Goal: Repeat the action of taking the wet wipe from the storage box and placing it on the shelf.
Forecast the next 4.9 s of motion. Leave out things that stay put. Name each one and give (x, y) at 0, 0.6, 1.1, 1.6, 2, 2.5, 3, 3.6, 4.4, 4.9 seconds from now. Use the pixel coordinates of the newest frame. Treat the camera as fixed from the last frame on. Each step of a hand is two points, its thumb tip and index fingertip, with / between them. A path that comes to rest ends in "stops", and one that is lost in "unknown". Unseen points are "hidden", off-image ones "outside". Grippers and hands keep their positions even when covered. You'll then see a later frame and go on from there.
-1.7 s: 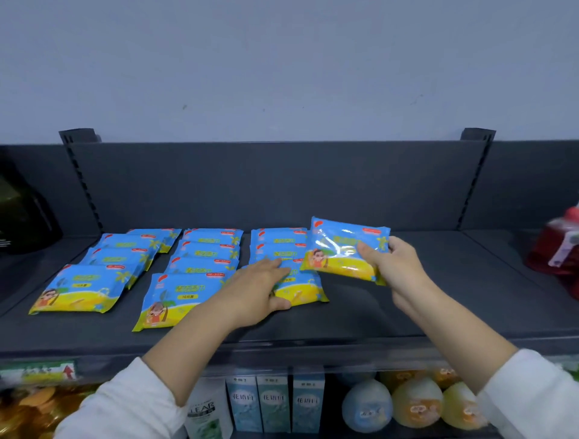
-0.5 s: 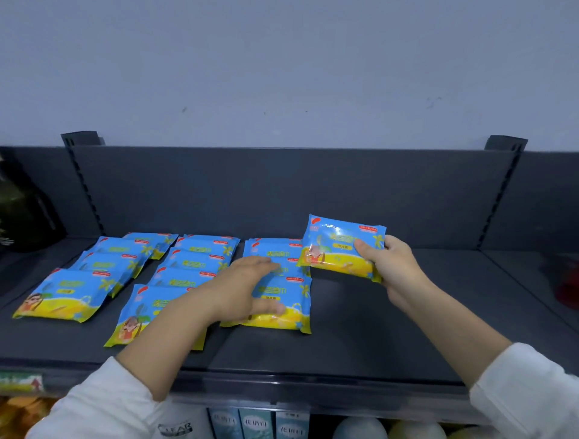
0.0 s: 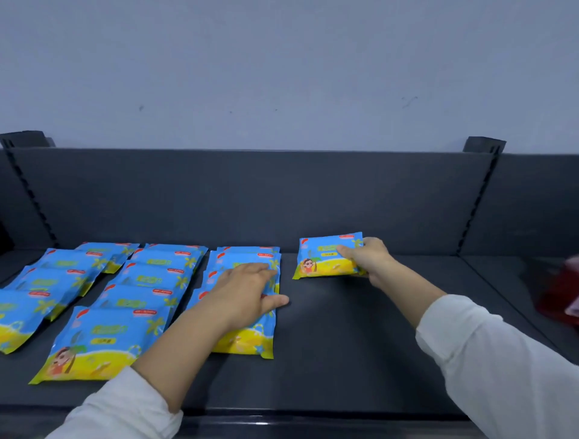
blue and yellow wet wipe pack: (329, 256) (317, 263) stops
left hand: (288, 295)/(278, 263) (290, 292)/(280, 267) (326, 316)/(311, 297) (399, 362)/(389, 333) outside unknown
right hand: (334, 247)/(346, 248) (327, 252)/(347, 251) (356, 272)/(366, 248) (574, 381)/outside outside unknown

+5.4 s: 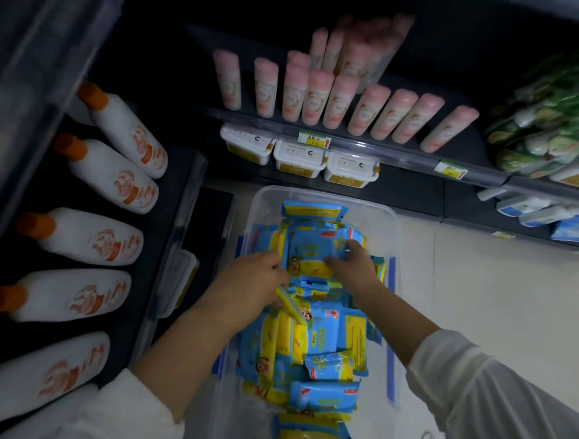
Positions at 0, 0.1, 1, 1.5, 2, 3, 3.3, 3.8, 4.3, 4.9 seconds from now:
blue and yellow wet wipe pack: (288, 303) (296, 290) hidden hidden hidden hidden hidden hidden hidden hidden
left hand: (277, 313)/(283, 290) (287, 295)/(284, 279) unknown
right hand: (325, 258)/(330, 251) (342, 263)/(345, 257) unknown

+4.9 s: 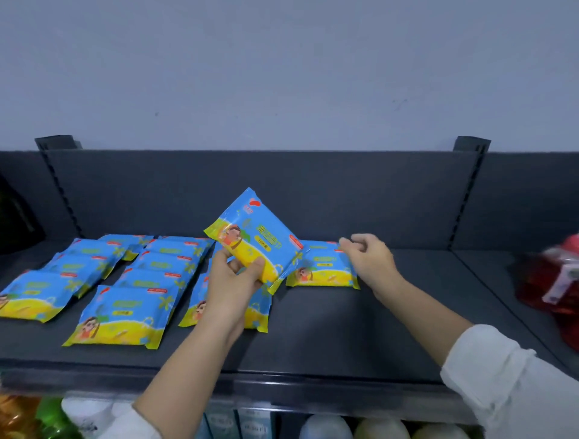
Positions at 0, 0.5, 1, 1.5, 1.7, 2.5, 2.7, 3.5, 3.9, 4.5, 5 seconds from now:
blue and yellow wet wipe pack: (324, 269) (315, 255) stops
blue and yellow wet wipe pack: (255, 239) (333, 265) (321, 286) stops
left hand: (263, 257)/(252, 250) (279, 289)/(270, 276) (261, 299)/(250, 279) (266, 296)/(260, 282) (285, 296)/(280, 277) outside outside outside outside outside outside
right hand: (340, 240)/(349, 239) (362, 250)/(359, 249) (341, 264)/(342, 260) (356, 269)/(363, 255) (383, 285)/(391, 257) outside unknown

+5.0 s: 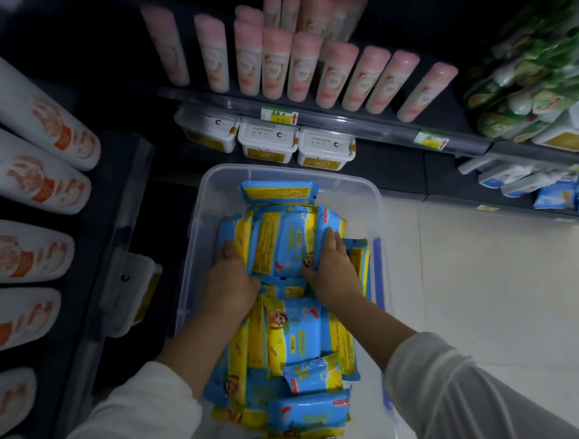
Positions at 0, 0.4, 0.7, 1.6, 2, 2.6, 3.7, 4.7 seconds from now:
blue and yellow wet wipe pack: (329, 233) (337, 239) (334, 258) hidden hidden hidden hidden hidden
blue and yellow wet wipe pack: (242, 235) (246, 248) (259, 259) (271, 172) hidden hidden hidden hidden
blue and yellow wet wipe pack: (227, 235) (235, 243) (246, 247) (156, 120) hidden hidden hidden hidden
left hand: (254, 275)/(227, 244) (241, 281)/(227, 261) (253, 291)/(247, 275) unknown
right hand: (304, 264)/(332, 224) (346, 262)/(334, 251) (350, 290)/(338, 280) unknown

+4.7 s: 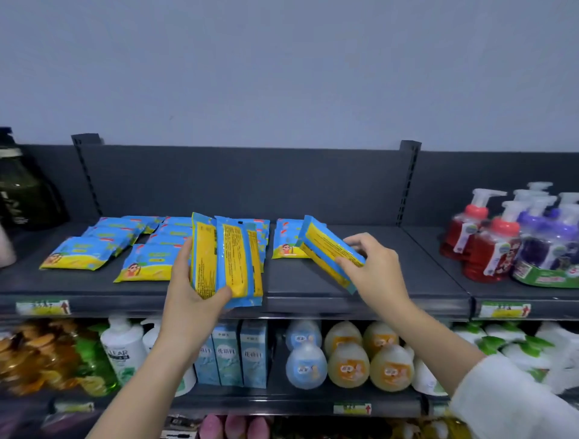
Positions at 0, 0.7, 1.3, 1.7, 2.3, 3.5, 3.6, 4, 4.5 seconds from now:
blue and yellow wet wipe pack: (331, 253) (298, 249) (302, 259) (312, 237) (300, 255) stops
blue and yellow wet wipe pack: (240, 262) (240, 216) (246, 207) (241, 206) (253, 209) (356, 212) (358, 220) (351, 230) (351, 216)
blue and yellow wet wipe pack: (204, 256) (216, 212) (220, 200) (213, 200) (226, 201) (280, 203) (282, 201) (296, 190) (352, 205)
left hand: (228, 289)/(196, 235) (235, 236)/(208, 198) (239, 223)/(218, 185) (234, 221)/(207, 186) (244, 224)/(223, 186) (284, 210)/(272, 186) (284, 209)/(274, 189) (294, 201)/(291, 184) (328, 214)/(345, 195)
right hand: (340, 257)/(341, 245) (304, 255)/(306, 253) (298, 260)/(295, 231) (321, 228)/(328, 220) (299, 255)/(332, 258) (374, 214)/(368, 215) (377, 218)/(371, 220) (372, 225)/(373, 228) (363, 217)/(359, 190)

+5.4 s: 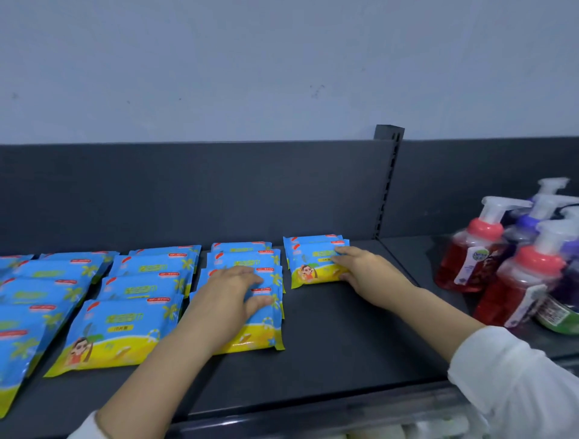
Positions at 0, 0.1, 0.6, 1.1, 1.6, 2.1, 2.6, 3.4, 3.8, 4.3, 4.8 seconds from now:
left hand: (272, 294)/(264, 273) (272, 295)/(264, 274) (286, 301)/(284, 266) (482, 425)/(489, 366) outside outside outside outside outside outside outside
right hand: (338, 270)/(327, 253) (338, 271)/(328, 254) (375, 297)/(371, 269) outside unknown

